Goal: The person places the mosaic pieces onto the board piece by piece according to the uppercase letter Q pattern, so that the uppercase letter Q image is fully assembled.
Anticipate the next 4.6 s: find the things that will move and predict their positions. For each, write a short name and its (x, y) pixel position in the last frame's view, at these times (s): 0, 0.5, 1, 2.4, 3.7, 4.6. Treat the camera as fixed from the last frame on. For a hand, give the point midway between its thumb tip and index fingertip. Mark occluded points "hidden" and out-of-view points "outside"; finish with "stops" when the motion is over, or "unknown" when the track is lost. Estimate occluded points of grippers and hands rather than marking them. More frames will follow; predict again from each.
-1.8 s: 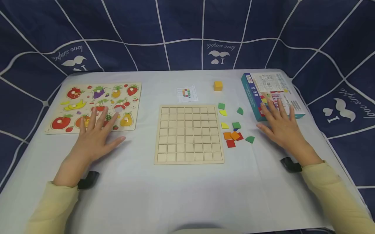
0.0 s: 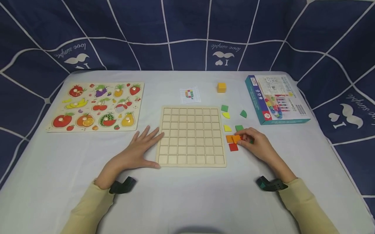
orange square tile: (237, 138) (238, 139) (224, 122) (183, 125) stops
right hand: (236, 140) (239, 138) (225, 119) (182, 122) (233, 131) (230, 139)

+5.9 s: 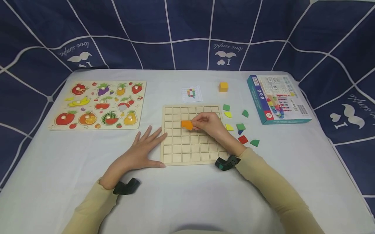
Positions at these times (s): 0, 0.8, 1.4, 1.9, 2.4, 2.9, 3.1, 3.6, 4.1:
green square tile: (241, 127) (241, 127) (241, 127) (241, 127) (241, 128) (241, 123) (232, 118) (201, 118) (201, 123)
right hand: (190, 123) (185, 129) (219, 118) (242, 122) (240, 128) (242, 121) (233, 116) (203, 116) (202, 120)

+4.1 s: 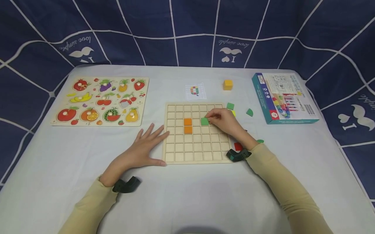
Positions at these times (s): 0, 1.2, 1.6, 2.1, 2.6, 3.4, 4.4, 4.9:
green quarter-circle tile: (261, 141) (261, 141) (260, 141) (261, 140) (254, 136) (198, 129) (188, 134) (188, 139)
right hand: (205, 119) (258, 127) (259, 144) (260, 143) (255, 135) (195, 127) (188, 133) (189, 141)

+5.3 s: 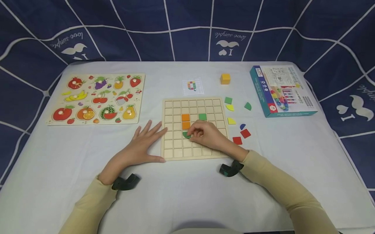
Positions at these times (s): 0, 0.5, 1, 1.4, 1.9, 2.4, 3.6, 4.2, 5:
green square tile: (229, 100) (229, 100) (229, 100) (228, 100) (228, 100) (228, 100) (203, 123) stops
right hand: (186, 139) (186, 137) (189, 129) (223, 94) (229, 98) (229, 97) (204, 121) (204, 121) (245, 122)

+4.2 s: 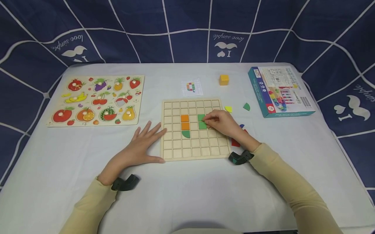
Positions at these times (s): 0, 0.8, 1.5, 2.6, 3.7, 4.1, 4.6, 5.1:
red square tile: (244, 133) (244, 133) (246, 134) (197, 129) (195, 134) stops
right hand: (203, 122) (243, 123) (246, 135) (198, 127) (212, 120) (239, 118) (239, 125) (229, 121)

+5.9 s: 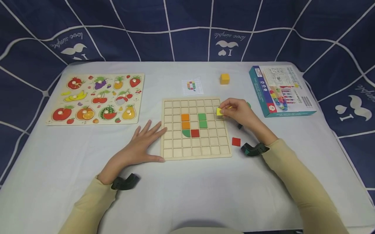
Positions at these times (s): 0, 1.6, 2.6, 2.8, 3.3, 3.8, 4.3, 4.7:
yellow quarter-circle tile: (220, 112) (185, 110) stops
right hand: (219, 109) (183, 107) (182, 110) stops

